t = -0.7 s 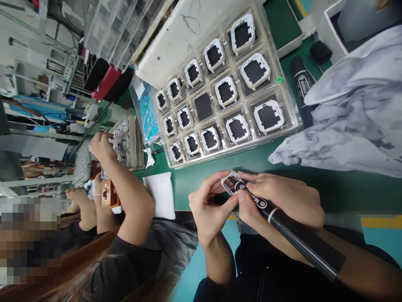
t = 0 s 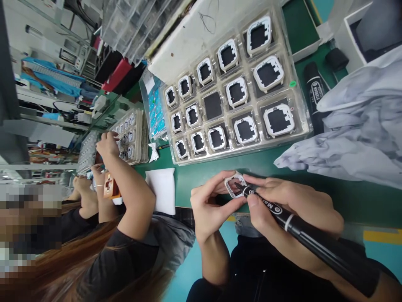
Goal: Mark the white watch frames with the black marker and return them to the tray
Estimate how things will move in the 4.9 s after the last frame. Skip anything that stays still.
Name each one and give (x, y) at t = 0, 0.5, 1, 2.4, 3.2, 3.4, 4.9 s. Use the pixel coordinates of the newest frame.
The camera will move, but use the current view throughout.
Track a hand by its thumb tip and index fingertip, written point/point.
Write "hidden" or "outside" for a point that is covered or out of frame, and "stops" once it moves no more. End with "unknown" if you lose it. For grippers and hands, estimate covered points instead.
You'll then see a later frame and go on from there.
black marker: (305, 235) (314, 230) (330, 243) hidden hidden (315, 230) (292, 229)
white watch frame: (236, 185) (222, 181) (209, 102) stops
white watch frame: (236, 92) (236, 92) (236, 92) (235, 177) (242, 182) stops
left hand: (248, 193)/(235, 173) (237, 187)/(218, 164) (218, 102)/(211, 72) (253, 201)/(233, 161) (251, 194)/(240, 172) (251, 195)/(240, 171) (248, 192)/(241, 171)
right hand: (249, 192)/(249, 205) (267, 207)/(270, 218) (281, 202)/(291, 212) unknown

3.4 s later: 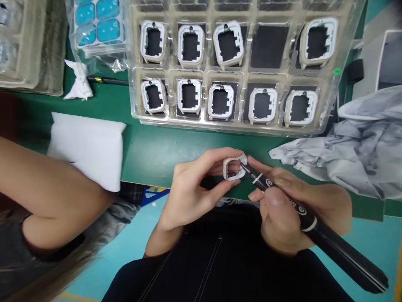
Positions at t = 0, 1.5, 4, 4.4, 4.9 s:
black marker: (311, 223) (306, 226) (321, 239) (320, 242) (311, 237)
white watch frame: (234, 168) (234, 168) (277, 45) stops
right hand: (263, 183)/(261, 194) (252, 183)/(258, 186) (289, 201)/(299, 203) (290, 202)/(296, 199) (279, 198)/(292, 207)

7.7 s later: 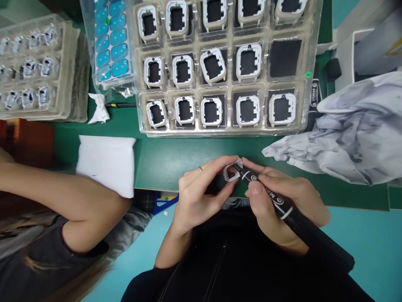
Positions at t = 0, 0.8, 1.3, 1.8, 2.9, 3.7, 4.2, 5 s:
black marker: (290, 215) hidden hidden hidden (316, 224) (312, 225) (303, 218) (295, 217)
white watch frame: (232, 171) (231, 171) (229, 172) (228, 174) (286, 58) stops
white watch frame: (148, 23) (148, 23) (148, 23) (148, 23) (148, 23) (149, 25) (233, 169) (234, 170)
left hand: (234, 178)/(239, 159) (233, 180)/(233, 160) (233, 181)/(232, 161) (242, 186)/(234, 159) (237, 13)/outside (172, 20)/outside (249, 184)/(233, 156) (243, 179)/(237, 159)

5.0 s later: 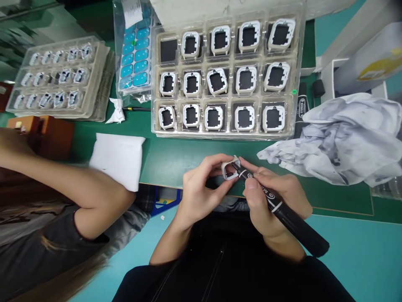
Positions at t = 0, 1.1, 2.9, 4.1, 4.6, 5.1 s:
black marker: (280, 208) (276, 212) (294, 217) (300, 219) (293, 214) (291, 210)
white watch frame: (231, 169) (229, 170) (157, 65) (168, 50) stops
white watch frame: (190, 44) (190, 44) (190, 44) (190, 87) (224, 170) (228, 166)
left hand: (238, 178)/(234, 159) (233, 179)/(228, 162) (177, 77)/(162, 56) (194, 79)/(191, 71) (245, 179)/(227, 158) (235, 179)/(234, 153)
right hand: (245, 178)/(246, 190) (242, 181)/(241, 190) (264, 187)/(263, 197) (266, 188)/(276, 199) (257, 187)/(261, 204) (255, 183)/(259, 201)

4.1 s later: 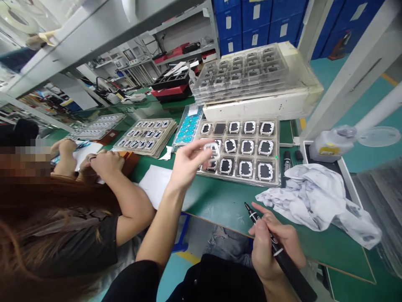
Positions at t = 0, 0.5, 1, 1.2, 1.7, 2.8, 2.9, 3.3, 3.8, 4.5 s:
black marker: (279, 251) (271, 243) (269, 239) (263, 234) (261, 232) (259, 236) (261, 240) (261, 243) (263, 241) (269, 243)
white watch frame: (212, 151) (227, 204) (230, 202) (230, 203) (231, 206) (231, 207) (231, 207) (230, 207) (229, 204) (213, 153)
left hand: (214, 151)/(214, 143) (241, 214)/(230, 195) (235, 215)/(235, 192) (236, 213)/(235, 196) (236, 215)/(234, 196) (235, 218)/(234, 197) (234, 218)/(234, 197) (233, 218)/(232, 198) (240, 216)/(232, 196) (220, 162)/(214, 144)
right hand: (255, 222)/(260, 230) (248, 220)/(249, 232) (247, 217)/(248, 229) (239, 214)/(243, 218) (239, 211)/(240, 209) (238, 211)/(237, 212) (237, 212)/(234, 217) (232, 210)/(230, 220) (240, 211)/(238, 218) (246, 217)/(249, 218)

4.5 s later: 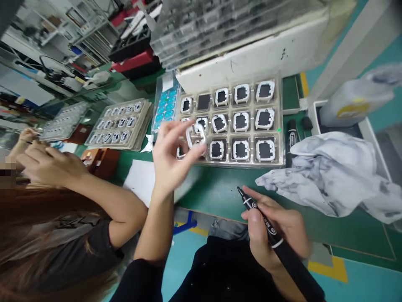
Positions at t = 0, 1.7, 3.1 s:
black marker: (278, 243) (279, 238) (269, 239)
white watch frame: (196, 136) (201, 105) (201, 105)
white watch frame: (221, 96) (233, 189) (230, 193)
left hand: (209, 146)/(198, 123) (245, 204)/(233, 179) (236, 201)/(232, 185)
right hand: (247, 210)/(251, 214) (244, 207)/(243, 214) (235, 202)/(233, 205)

